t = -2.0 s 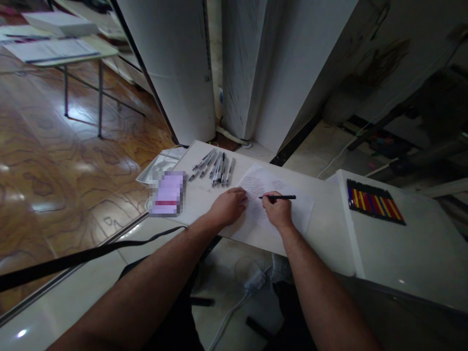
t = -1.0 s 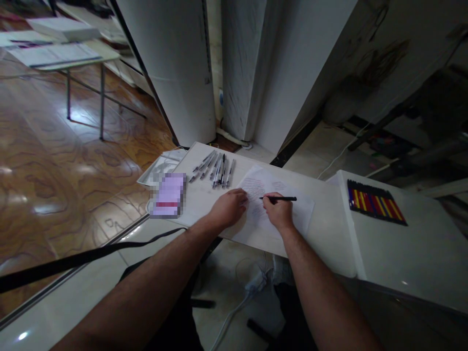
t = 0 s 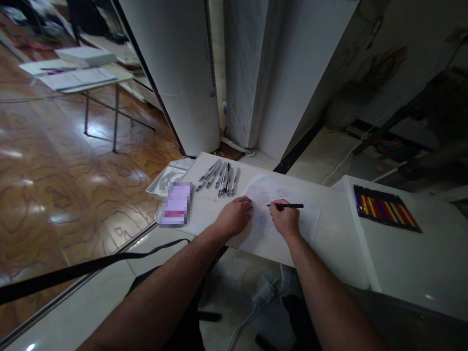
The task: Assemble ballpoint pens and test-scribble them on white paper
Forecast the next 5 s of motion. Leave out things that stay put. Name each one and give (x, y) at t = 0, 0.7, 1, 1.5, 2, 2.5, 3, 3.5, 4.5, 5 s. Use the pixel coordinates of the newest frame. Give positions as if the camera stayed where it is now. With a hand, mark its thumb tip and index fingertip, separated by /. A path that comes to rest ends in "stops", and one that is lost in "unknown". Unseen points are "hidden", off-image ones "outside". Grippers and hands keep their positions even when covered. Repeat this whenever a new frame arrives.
black marker pen: (286, 206) (281, 208) (285, 206) (286, 206) (265, 208) (274, 199) (274, 199) (276, 192) (333, 194) (386, 210)
left hand: (249, 215)/(253, 213) (249, 215)/(253, 213) (248, 216)/(253, 213) (248, 215)/(252, 214) (251, 213)/(255, 213) (259, 212)/(262, 207) (261, 215)/(263, 209) (267, 212)/(267, 209) (289, 224)/(291, 220) (290, 224)/(289, 219)
right hand: (272, 204)/(271, 204) (268, 208)/(265, 207) (273, 204)/(271, 204) (273, 203)/(272, 203) (274, 203)/(267, 193) (281, 195)/(279, 192) (278, 197)/(274, 195) (281, 197)/(282, 194) (326, 206)/(325, 205) (385, 219)/(383, 217)

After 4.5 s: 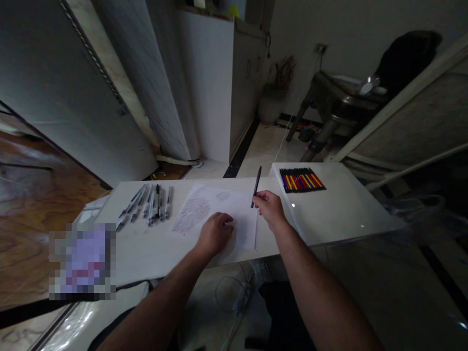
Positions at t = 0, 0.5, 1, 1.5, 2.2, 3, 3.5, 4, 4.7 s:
black marker pen: (257, 186) (302, 184) (312, 172) hidden hidden hidden hidden hidden hidden
blue marker pen: hidden hidden (283, 179) (283, 180) (278, 181) (268, 180) (282, 177) stops
right hand: (254, 199)/(254, 198) (302, 191)/(302, 189) (313, 181)/(314, 180) (289, 185)/(289, 184) (286, 184)/(286, 183) (273, 186)/(271, 185) (286, 180)/(287, 179) stops

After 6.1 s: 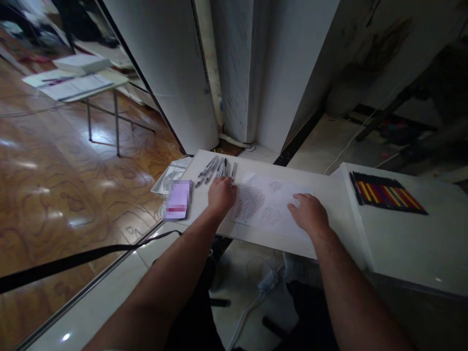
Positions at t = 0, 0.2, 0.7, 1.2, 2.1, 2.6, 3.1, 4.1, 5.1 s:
clear ballpoint pen with black refill: (234, 171) (234, 171) (234, 171) (236, 173) (259, 175) (272, 185) (275, 188) (258, 211) (259, 206)
left hand: (234, 185)/(233, 181) (238, 185)/(237, 182) (237, 189)/(240, 186) (240, 186)/(239, 187) (260, 194)/(260, 191) (266, 207)/(267, 204) (266, 208)/(267, 202) (253, 191)/(254, 192) (252, 188)/(249, 188)
right hand: (291, 203)/(294, 196) (287, 204)/(290, 197) (284, 204)/(286, 198) (284, 203)/(286, 197) (281, 191)/(281, 187) (274, 188)/(274, 186) (273, 185)/(273, 189) (256, 210)/(255, 215) (257, 205)/(254, 206)

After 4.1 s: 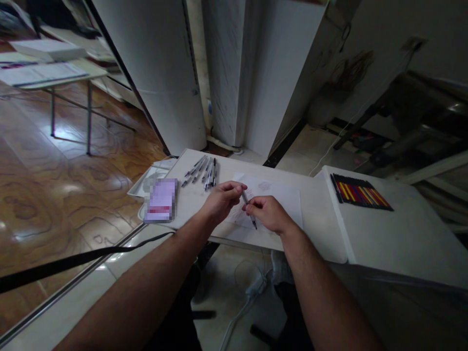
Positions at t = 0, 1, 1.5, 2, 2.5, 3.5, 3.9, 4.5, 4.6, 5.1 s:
clear ballpoint pen with black refill: (249, 209) (249, 204) (249, 201) (252, 198) (250, 205) (249, 204) (250, 204) (261, 197) (262, 197) (264, 190)
clear pen barrel: hidden hidden hidden hidden hidden (237, 186) (230, 180) (233, 194) (233, 194) hidden
left hand: (244, 188)/(244, 190) (243, 185)/(239, 186) (246, 187)/(240, 188) (244, 190)/(245, 182) (244, 187)/(241, 187) (238, 180)/(237, 178) (228, 174)/(227, 172) (237, 199)/(233, 195) (237, 200)/(233, 195) (247, 194)/(246, 194)
right hand: (246, 208)/(245, 213) (247, 203)/(244, 204) (245, 206)/(248, 205) (246, 201)/(250, 201) (243, 206)/(246, 205) (242, 206)/(242, 198) (244, 205)/(243, 201) (256, 194)/(256, 192) (256, 194)/(256, 192) (261, 188)/(260, 185)

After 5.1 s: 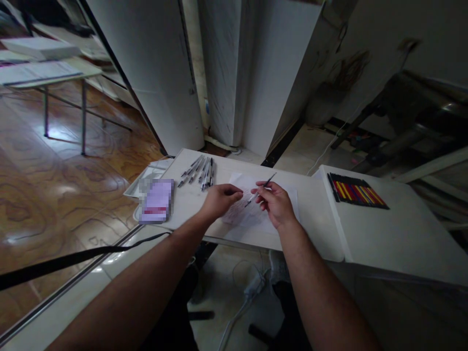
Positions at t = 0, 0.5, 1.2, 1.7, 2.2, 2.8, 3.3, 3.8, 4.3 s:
clear ballpoint pen with black refill: (260, 190) (259, 190) (284, 177) (275, 181) (268, 186) (259, 192) (259, 192) (250, 195) (237, 192)
left hand: (244, 194)/(242, 194) (248, 201)/(247, 201) (244, 202)/(244, 202) (223, 200)/(222, 201) (229, 202)/(226, 203) (231, 204)/(229, 204) (232, 202)/(231, 201) (246, 203)/(245, 203) (234, 199)/(234, 200)
right hand: (257, 188)/(257, 185) (260, 185)/(257, 184) (281, 176)/(278, 175) (271, 179)/(270, 179) (264, 184)/(263, 184) (255, 192)/(255, 195) (252, 192)/(254, 194) (250, 191)/(251, 189) (258, 187)/(259, 188)

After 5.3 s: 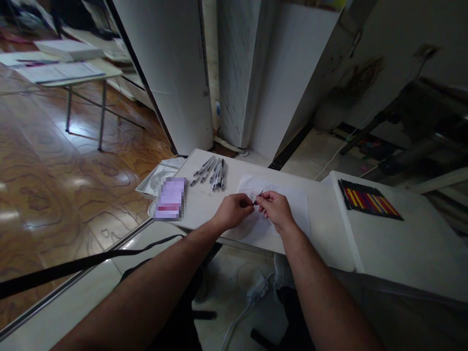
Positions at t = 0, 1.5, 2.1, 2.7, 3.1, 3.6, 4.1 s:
left hand: (252, 209)/(251, 208) (233, 206)/(236, 202) (233, 206)/(235, 201) (233, 206)/(236, 201) (232, 209)/(236, 204) (232, 208)/(235, 203) (232, 206)/(235, 202)
right hand: (256, 197)/(258, 199) (276, 211)/(277, 204) stops

